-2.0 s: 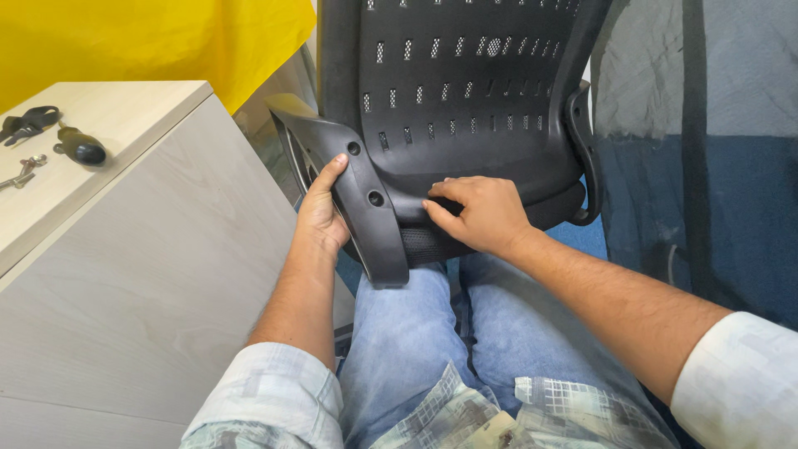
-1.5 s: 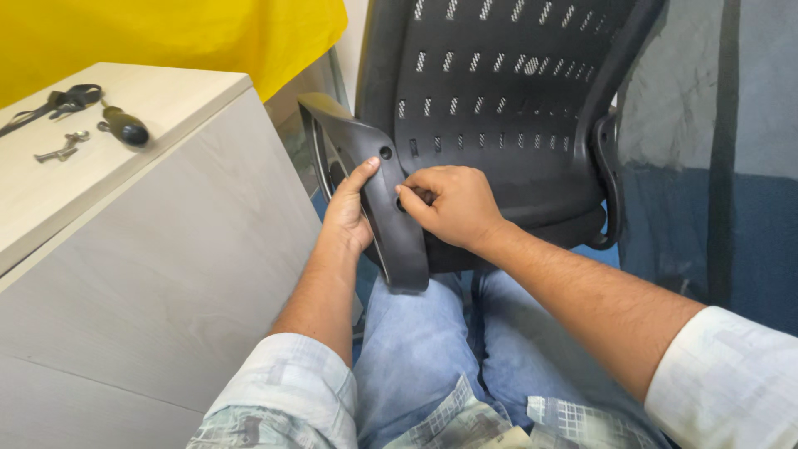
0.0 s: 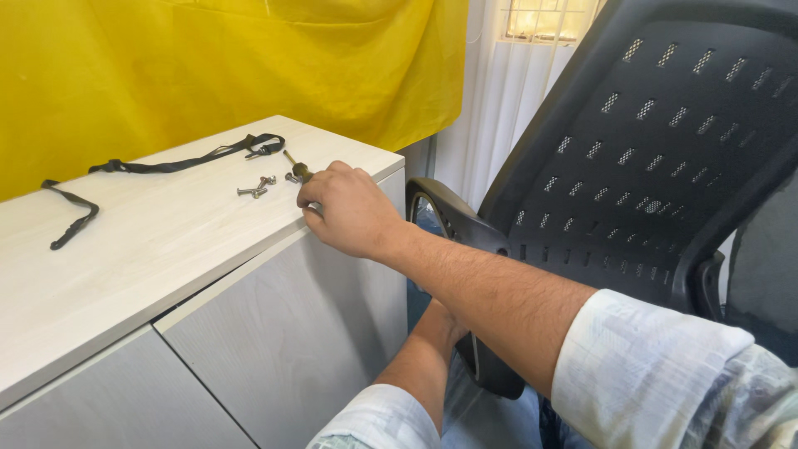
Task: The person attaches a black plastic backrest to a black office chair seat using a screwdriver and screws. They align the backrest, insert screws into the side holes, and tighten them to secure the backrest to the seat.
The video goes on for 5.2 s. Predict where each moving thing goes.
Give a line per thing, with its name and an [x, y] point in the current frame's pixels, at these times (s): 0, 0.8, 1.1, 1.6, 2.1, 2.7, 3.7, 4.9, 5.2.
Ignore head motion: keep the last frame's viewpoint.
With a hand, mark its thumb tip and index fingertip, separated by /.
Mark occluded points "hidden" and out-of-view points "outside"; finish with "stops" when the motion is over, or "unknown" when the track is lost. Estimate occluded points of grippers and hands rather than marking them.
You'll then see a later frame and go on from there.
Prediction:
black-handled screwdriver: [302, 173] [327, 169] [324, 162] [323, 165] [301, 175] [345, 160] [558, 287] [558, 284] [539, 259]
silver screw: [291, 178] [291, 178] [291, 178] [291, 178] [275, 181] hidden [540, 286] [529, 283] [510, 259]
black office chair: [598, 249] [589, 218] [584, 212] [581, 208] [570, 202] [584, 240] [598, 267] [592, 259] [601, 260]
left hand: [472, 259]/[488, 260] [481, 267]/[492, 263] [487, 268]/[493, 265] [485, 267]/[490, 263] [471, 259]/[492, 264] [482, 267]/[488, 260] [490, 261]/[495, 263] stops
right hand: [310, 208]/[306, 204] [317, 159]/[326, 168] [309, 157]/[323, 175] [312, 169]/[315, 174] [279, 183]/[302, 187] [332, 177]/[336, 174] [530, 287]/[533, 286] [529, 286]/[527, 282] [511, 263]/[511, 262]

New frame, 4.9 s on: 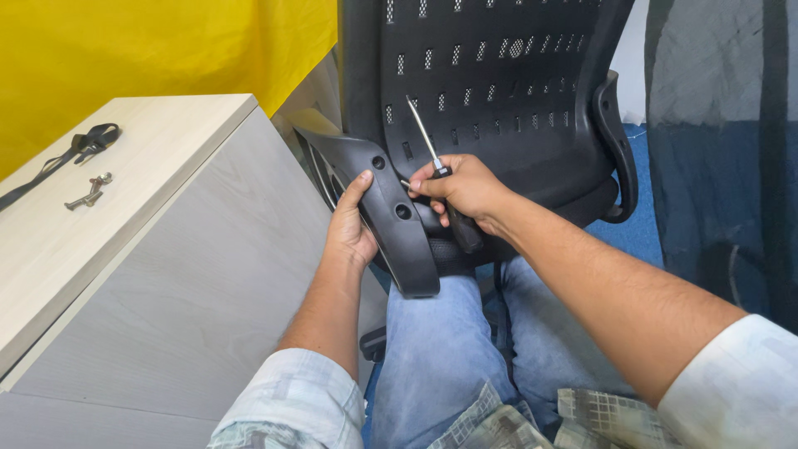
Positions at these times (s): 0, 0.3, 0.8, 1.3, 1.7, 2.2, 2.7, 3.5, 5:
black-handled screwdriver: [444, 175] [419, 156] [415, 149] [402, 151] [405, 148] [399, 148] [409, 158] [341, 97] [412, 161]
silver screw: [407, 185] [382, 167] [384, 162] hidden hidden hidden [379, 162] stops
black office chair: [474, 137] [479, 135] [482, 137] [482, 140] [484, 139] [480, 140] [479, 139] [478, 153] [478, 143]
right hand: [413, 188]/[414, 185] [389, 171]/[391, 170] [387, 164]/[389, 162] [378, 164]/[388, 163] [381, 163]/[390, 158] [378, 162]/[398, 160] [380, 163]/[393, 169] [316, 125]/[342, 100] [378, 166]/[400, 178]

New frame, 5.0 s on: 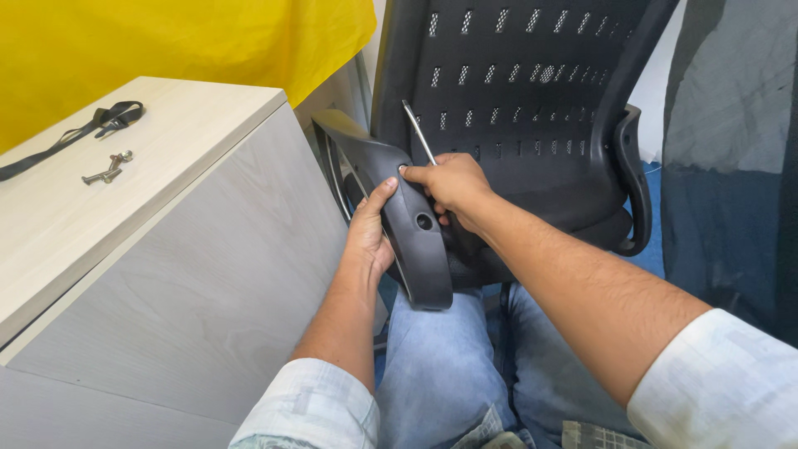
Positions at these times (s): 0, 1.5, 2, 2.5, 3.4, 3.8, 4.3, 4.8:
black-handled screwdriver: [436, 168] [480, 215] [473, 207] [466, 208] [460, 213] [457, 208] [471, 186] [470, 192]
right hand: [402, 169]/[422, 184] [506, 246]/[494, 225] [493, 233]/[493, 205] [481, 230]/[482, 201] [480, 255]/[495, 200] [471, 215]/[481, 238] [496, 200]/[511, 194] [496, 222]/[513, 189]

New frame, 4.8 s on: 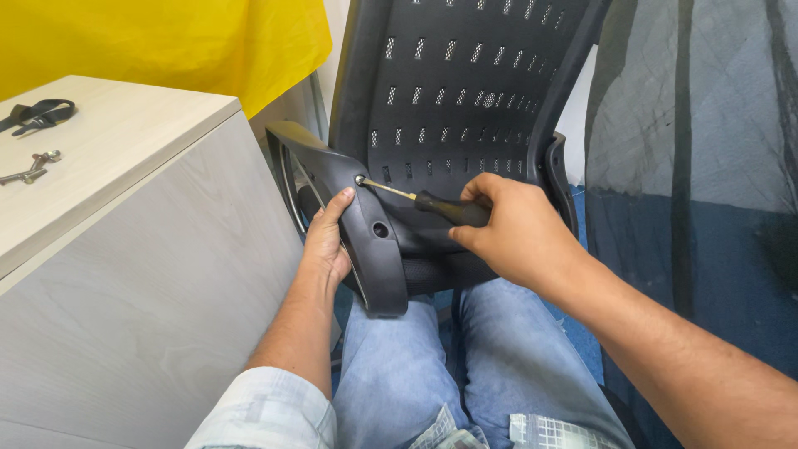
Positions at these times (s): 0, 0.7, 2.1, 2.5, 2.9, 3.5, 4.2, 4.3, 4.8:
black-handled screwdriver: [428, 202] [411, 219] [414, 215] [412, 212] [417, 207] [419, 206] [422, 207] [421, 206] [411, 217]
right hand: [452, 231]/[467, 200] [432, 216]/[438, 234] [446, 211]/[435, 240] [429, 226]/[443, 230] [433, 219]/[440, 223] [438, 211]/[443, 220] [442, 204]/[439, 221] [437, 225]/[445, 217] [436, 211]/[420, 240]

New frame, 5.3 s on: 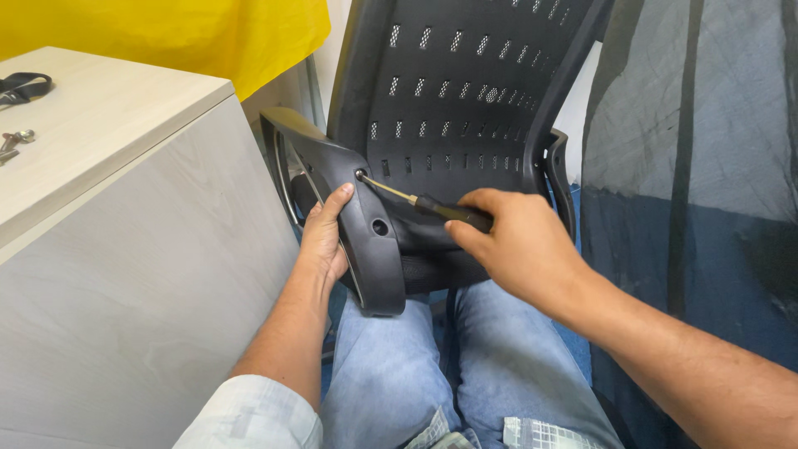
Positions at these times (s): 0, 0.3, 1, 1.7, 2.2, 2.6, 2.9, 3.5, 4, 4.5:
black-handled screwdriver: [429, 206] [426, 213] [425, 219] [424, 205] [427, 199] [419, 197] [425, 197] [413, 202] [410, 210] [420, 212]
right hand: [455, 227]/[464, 213] [455, 208]/[447, 237] [447, 231]/[446, 242] [445, 226]/[450, 207] [448, 221]/[461, 210] [446, 194]/[439, 220] [447, 226]/[457, 207] [428, 225]/[434, 218] [433, 211]/[424, 233] [441, 236]/[442, 230]

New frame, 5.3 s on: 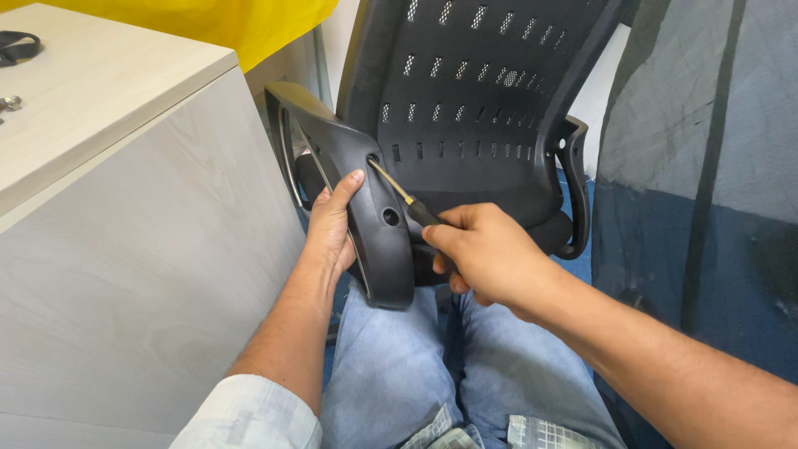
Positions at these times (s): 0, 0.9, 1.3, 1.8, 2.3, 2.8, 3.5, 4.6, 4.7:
black-handled screwdriver: [420, 212] [427, 194] [436, 194] [427, 205] [436, 197] [436, 174] [452, 213] [405, 181] [380, 172]
left hand: [359, 173]/[367, 175] [359, 172]/[365, 174] [359, 173]/[363, 174] [358, 171]/[363, 174] [359, 174]/[359, 172] [365, 192]/[362, 188] [387, 232]/[351, 210] [329, 210]/[312, 204] [300, 189]/[288, 189]
right hand: [431, 229]/[434, 240] [444, 196]/[447, 224] [450, 218]/[458, 205] [435, 220]/[443, 238] [447, 217]/[453, 231] [441, 211]/[456, 196] [458, 242]/[469, 226] [409, 213]/[416, 194] [386, 208]/[390, 190]

